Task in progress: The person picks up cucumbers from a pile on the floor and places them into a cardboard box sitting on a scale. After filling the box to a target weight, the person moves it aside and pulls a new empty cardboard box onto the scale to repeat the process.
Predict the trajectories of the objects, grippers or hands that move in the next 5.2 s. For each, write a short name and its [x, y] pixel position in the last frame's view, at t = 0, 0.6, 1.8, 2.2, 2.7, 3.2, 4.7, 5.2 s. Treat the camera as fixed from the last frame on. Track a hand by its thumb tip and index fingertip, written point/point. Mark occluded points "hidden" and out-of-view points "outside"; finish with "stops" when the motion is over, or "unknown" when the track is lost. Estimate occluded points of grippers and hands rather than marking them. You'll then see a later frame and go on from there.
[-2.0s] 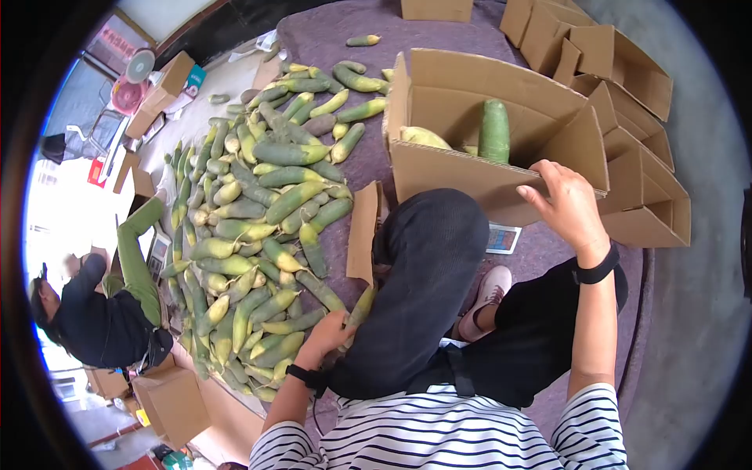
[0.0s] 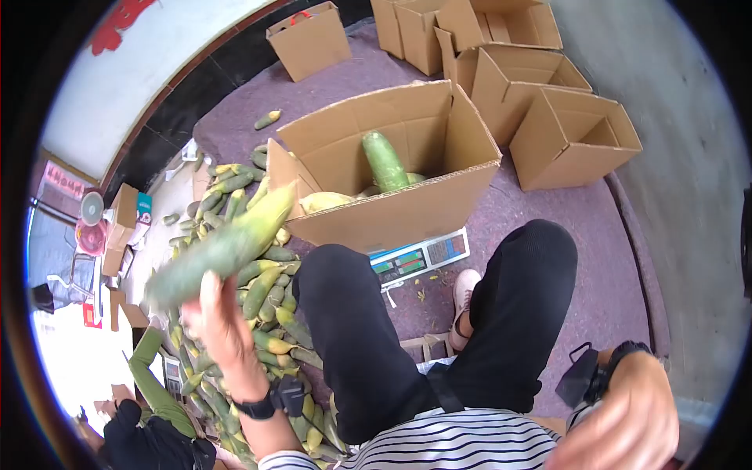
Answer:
open cardboard box: [382, 170] [382, 170] [382, 170] [382, 168] [444, 180] [611, 360] [576, 378] [576, 378]
open cardboard box: [572, 141] [572, 141] [572, 141] [572, 141] [572, 141] [572, 141] [565, 195] [554, 191]
green and yellow cucumber: [223, 249] [335, 205] [335, 205] [335, 205] [335, 205] [335, 205] hidden hidden
left hand: [208, 273]/[196, 255] [304, 291]/[289, 260] [255, 179]/[248, 185] [283, 188]/[278, 201] [335, 186]/[342, 183] [577, 337]/[577, 335] [308, 304]/[281, 270] [304, 311]/[275, 278]
right hand: outside [524, 346]/[522, 340] [565, 250]/[567, 249] [463, 127]/[486, 125] [548, 185]/[558, 193] [639, 398]/[638, 410] [569, 200]/[573, 194] [585, 228]/[596, 224]

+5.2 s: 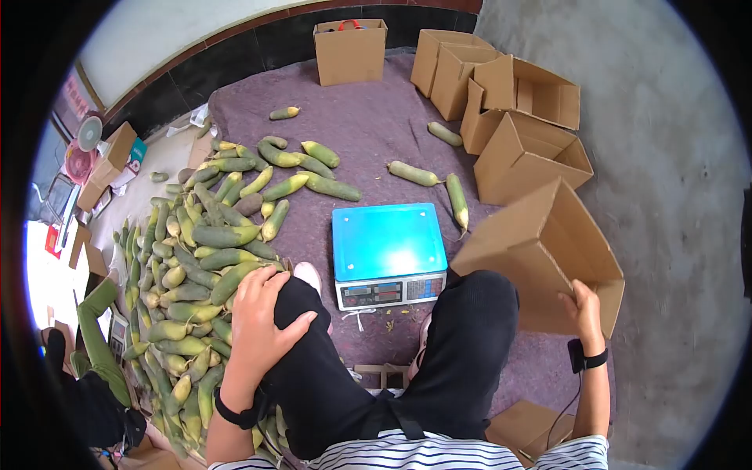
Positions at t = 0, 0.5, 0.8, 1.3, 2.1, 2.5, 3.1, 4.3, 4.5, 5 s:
open cardboard box: [541, 258] [426, 200] [407, 204] [397, 209] [397, 209] [397, 209] [368, 209] [406, 203] stops
green and yellow cucumber: hidden hidden hidden hidden hidden hidden [239, 372] [246, 308] [281, 304] [420, 187]
left hand: [305, 316]/[284, 277] [305, 322]/[282, 282] [305, 320]/[281, 279] [303, 324]/[277, 283] [331, 318]/[306, 275] [321, 343]/[311, 304] [238, 371]/[227, 364] [197, 331]/[197, 295] [226, 338]/[232, 278] [297, 324]/[296, 299]
right hand: [562, 296]/[573, 294] [431, 232]/[440, 220] [405, 240]/[406, 221] outside [265, 448]/[372, 77] [405, 252]/[401, 213] [423, 237]/[425, 201] [421, 242]/[431, 201] [401, 296]/[408, 225] [469, 221]/[468, 168]

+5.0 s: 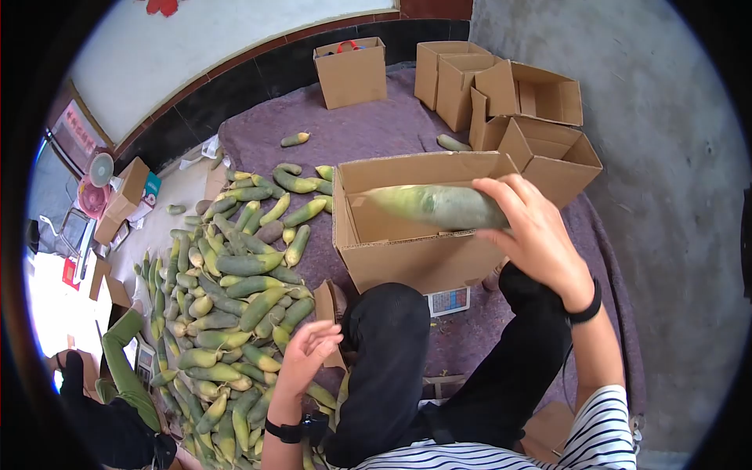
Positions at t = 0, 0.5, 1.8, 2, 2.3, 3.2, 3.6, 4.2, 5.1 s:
open cardboard box: [423, 223] [423, 223] [407, 221] [419, 223] [433, 224] [396, 228] [434, 225] [437, 227] [405, 217]
green and yellow cucumber: [437, 206] [424, 229] hidden hidden [414, 264] stops
green and yellow cucumber: hidden hidden [267, 386] [266, 343] [365, 229] [412, 248] stops
green and yellow cucumber: [306, 387] [306, 387] [306, 387] [306, 387] [306, 386] [304, 384] [295, 373] [300, 377] [305, 352]
left hand: [331, 345]/[328, 321] [314, 383]/[316, 385] [273, 387]/[255, 373] [260, 351]/[237, 335] [337, 255]/[312, 223] [341, 398]/[334, 398] [329, 374]/[323, 370] [334, 388]/[333, 380] [317, 383]/[310, 376]
right hand: [486, 236]/[480, 187] [448, 216]/[449, 200] [438, 259]/[441, 247] [437, 264]/[446, 251] [440, 270]/[454, 260] [435, 261]/[447, 251] [449, 282]/[451, 269] [459, 281]/[455, 269] [440, 262]/[446, 251]

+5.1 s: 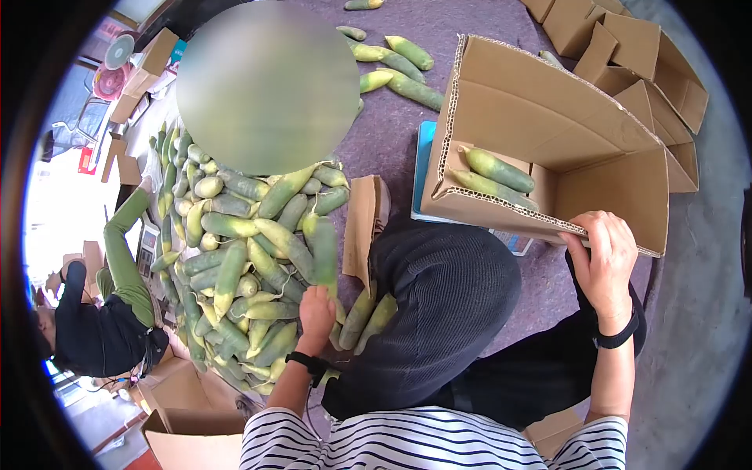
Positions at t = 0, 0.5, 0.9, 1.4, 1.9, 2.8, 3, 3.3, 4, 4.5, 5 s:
open cardboard box: [544, 147] [547, 147] [547, 149] [548, 162] [545, 152] [555, 147] [547, 159] [546, 160] [548, 160] [559, 152] [547, 160]
green and yellow cucumber: [324, 254] [340, 254] [334, 253] [389, 125] [540, 164] stops
green and yellow cucumber: [356, 320] [356, 320] [356, 320] hidden hidden [351, 324] [314, 305] [275, 207] [501, 191] stops
green and yellow cucumber: [376, 323] [376, 323] [376, 323] [376, 323] [376, 323] [376, 323] hidden hidden hidden [382, 308] [286, 290]
left hand: [331, 301]/[325, 291] [350, 277]/[331, 271] [339, 265]/[334, 270] [415, 248]/[377, 162] [346, 268]/[340, 252] [355, 338]/[343, 323] [328, 330]/[316, 310] [370, 261]/[267, 169] [360, 310]/[363, 306] [372, 315]/[371, 310] [295, 313]/[268, 287]
right hand: [564, 231]/[580, 224] [564, 234]/[580, 225] [566, 232]/[583, 224] [571, 243]/[590, 239] [575, 243]/[594, 240] [565, 233]/[586, 230] [569, 236]/[591, 236] [571, 243]/[595, 244] [572, 246]/[596, 249] [566, 235]/[587, 230] [569, 243]/[594, 240]

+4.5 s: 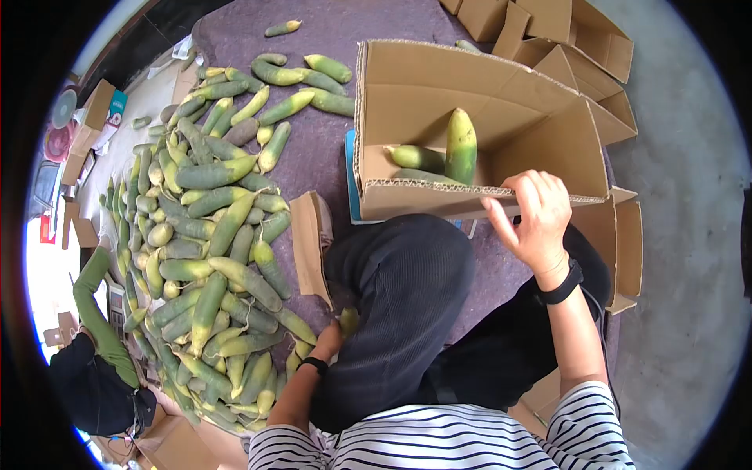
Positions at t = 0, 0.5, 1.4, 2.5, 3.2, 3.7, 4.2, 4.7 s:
green and yellow cucumber: [348, 321] [246, 317] [418, 154] [418, 154] [418, 154] [418, 154] [397, 168] [415, 155]
green and yellow cucumber: hidden hidden hidden hidden [361, 407] [498, 170] stops
green and yellow cucumber: [208, 310] [208, 310] [208, 310] [208, 310] [208, 310] [208, 310] [211, 305] [225, 294]
left hand: [339, 329]/[337, 325] [257, 335]/[228, 315] [319, 293]/[318, 285] [321, 373]/[317, 356] outside [261, 310]/[245, 293] [213, 332]/[192, 318] [234, 331]/[207, 311]
right hand: [491, 199]/[511, 189] [495, 205]/[520, 196] [496, 240]/[501, 223] [461, 241]/[456, 227] [483, 397]/[534, 443] [527, 143]/[512, 100] [406, 181]/[394, 150] [450, 135]/[452, 98]

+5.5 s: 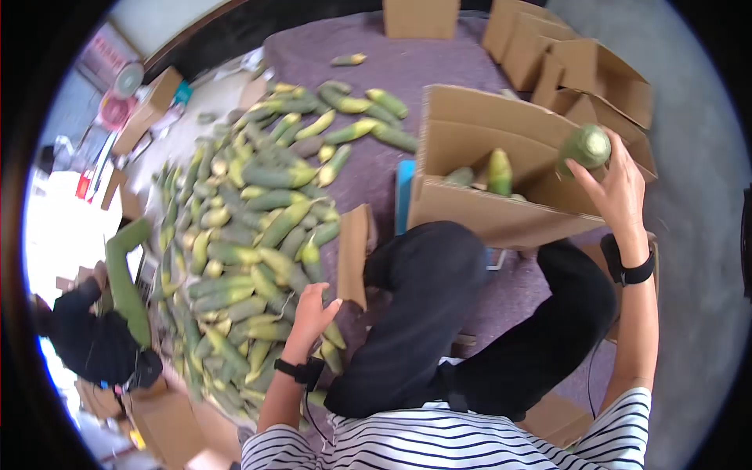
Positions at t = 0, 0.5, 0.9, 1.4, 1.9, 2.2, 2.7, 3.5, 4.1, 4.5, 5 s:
open cardboard box: [505, 168] [504, 161] [511, 168] [523, 169] [599, 173] [599, 173] [497, 157] [511, 162] [509, 174] stops
green and yellow cucumber: [584, 150] [520, 181] [520, 181] [520, 181] [520, 181] [520, 181] [520, 181] [520, 181] [520, 181] hidden hidden
green and yellow cucumber: hidden [296, 314] [302, 294] [311, 251] [541, 277] [543, 141] [478, 154] stops
green and yellow cucumber: hidden hidden hidden hidden hidden hidden [296, 314] [319, 291] [471, 274] [556, 157] [559, 200]
left hand: [338, 303]/[326, 285] [292, 303]/[282, 298] [302, 276]/[288, 275] [343, 276]/[322, 250] [435, 279]/[437, 243] [346, 307]/[338, 288] [297, 311]/[288, 304] [326, 280]/[314, 281] [432, 283]/[432, 226] [456, 312]/[452, 253] [442, 308]/[434, 243]
right hand: [577, 163]/[602, 132] [519, 208]/[526, 193] [513, 221]/[530, 202] [515, 227]/[535, 208] [587, 322]/[616, 247] [571, 156]/[581, 129] [518, 183]/[519, 187] [515, 185]/[518, 188] [498, 314]/[521, 219] [579, 176]/[589, 154] [610, 287]/[618, 275]

